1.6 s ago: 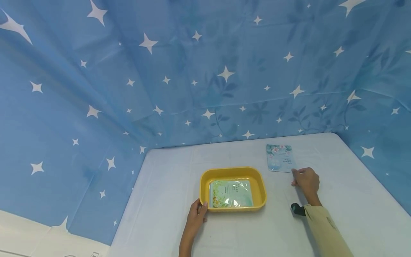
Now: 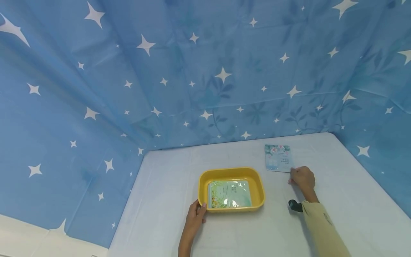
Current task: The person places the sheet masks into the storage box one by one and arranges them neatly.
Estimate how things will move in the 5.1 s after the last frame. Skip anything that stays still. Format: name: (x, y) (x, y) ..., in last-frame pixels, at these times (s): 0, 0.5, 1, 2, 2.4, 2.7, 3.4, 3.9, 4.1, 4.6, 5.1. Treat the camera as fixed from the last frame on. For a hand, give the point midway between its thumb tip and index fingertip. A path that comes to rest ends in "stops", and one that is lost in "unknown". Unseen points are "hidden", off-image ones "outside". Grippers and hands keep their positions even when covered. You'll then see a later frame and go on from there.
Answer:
light blue floral sheet mask packet: (279, 158) (282, 157) (283, 157) (286, 157) (276, 156) (262, 160) (238, 180) (236, 189) (235, 190) (234, 193) (232, 194)
right hand: (299, 174) (306, 167) (303, 167) (305, 163) (300, 160) (285, 158) (254, 170) (252, 178) (251, 181) stops

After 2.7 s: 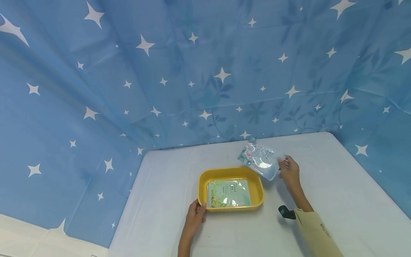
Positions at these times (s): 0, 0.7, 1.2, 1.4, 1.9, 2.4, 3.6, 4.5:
light blue floral sheet mask packet: (261, 159) (238, 180) (235, 188) (234, 190) (233, 193) stops
right hand: (284, 158) (254, 169) (251, 177) (250, 180) stops

